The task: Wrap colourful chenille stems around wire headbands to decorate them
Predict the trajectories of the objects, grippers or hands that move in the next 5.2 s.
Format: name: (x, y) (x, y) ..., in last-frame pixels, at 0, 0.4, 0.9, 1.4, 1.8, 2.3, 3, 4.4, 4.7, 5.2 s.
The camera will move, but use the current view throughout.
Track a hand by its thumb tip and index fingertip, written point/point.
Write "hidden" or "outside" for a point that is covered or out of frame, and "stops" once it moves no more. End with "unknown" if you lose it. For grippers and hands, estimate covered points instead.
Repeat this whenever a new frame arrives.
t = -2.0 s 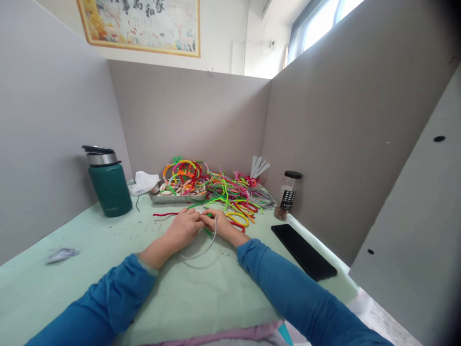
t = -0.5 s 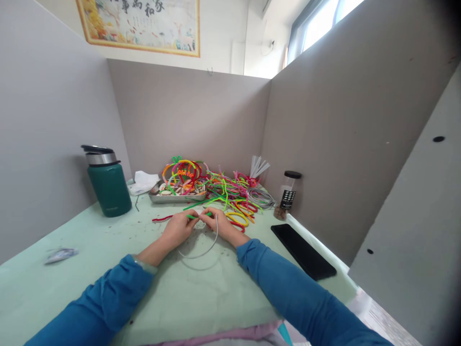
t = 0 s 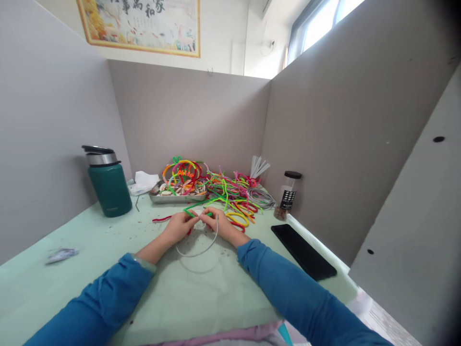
green chenille stem: (194, 215) (193, 214) (195, 215) (195, 213) (195, 213) (196, 214) (195, 213) (204, 219) stops

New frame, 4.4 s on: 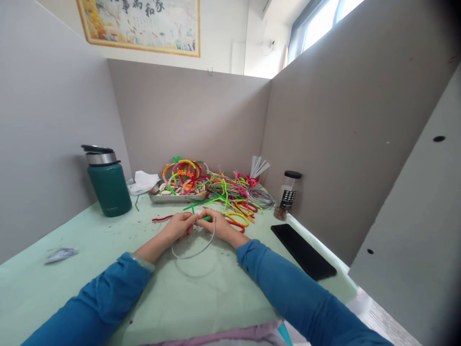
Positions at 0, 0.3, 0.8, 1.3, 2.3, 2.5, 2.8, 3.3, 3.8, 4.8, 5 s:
left hand: (201, 215)/(192, 227) (200, 214)/(192, 227) (201, 215)/(192, 225) (200, 215)/(192, 226) (199, 216)/(193, 225) (200, 217)/(192, 225) (200, 216)/(193, 224) (200, 213)/(195, 220) (200, 217)/(199, 218) (199, 220)/(201, 221) (198, 218)/(198, 224)

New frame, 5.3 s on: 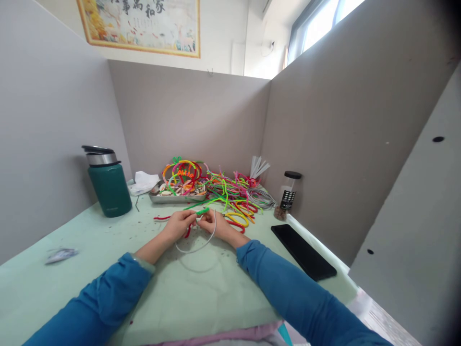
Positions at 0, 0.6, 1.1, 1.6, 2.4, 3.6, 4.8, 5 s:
right hand: (198, 223)/(197, 219) (199, 225)/(194, 227) (196, 220)/(196, 225) (198, 220)/(198, 224) (199, 224)/(202, 229) stops

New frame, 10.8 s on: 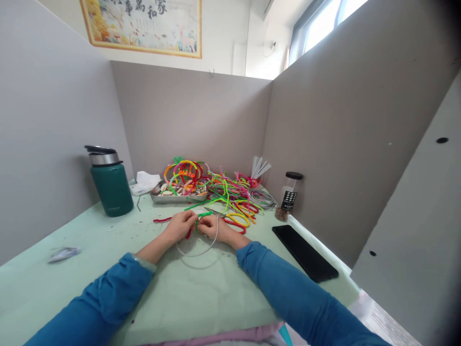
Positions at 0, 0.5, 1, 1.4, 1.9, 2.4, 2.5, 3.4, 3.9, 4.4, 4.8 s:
left hand: (200, 216)/(194, 226) (200, 216)/(194, 226) (199, 216)/(194, 226) (199, 215)/(194, 225) (200, 215)/(196, 222) (200, 215)/(196, 220) (199, 215)/(196, 220) (198, 214)/(194, 220) (199, 214)/(194, 220) (199, 215)/(197, 220) (199, 216)/(201, 220)

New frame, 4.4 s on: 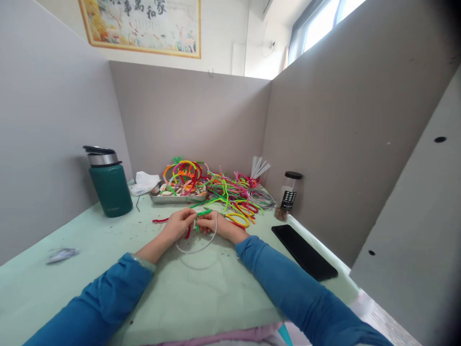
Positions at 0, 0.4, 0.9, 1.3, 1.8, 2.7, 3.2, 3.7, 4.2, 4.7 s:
left hand: (199, 215)/(197, 220) (198, 216)/(200, 220) (196, 218)/(204, 214) (194, 219)/(202, 214) (195, 219)/(200, 218) (195, 219)/(200, 218) (198, 218)/(197, 225) stops
right hand: (195, 223)/(199, 228) (197, 221)/(200, 227) (198, 221)/(201, 227) (199, 221)/(200, 228) (199, 215)/(200, 227) (198, 211)/(203, 223) (198, 212)/(203, 225) stops

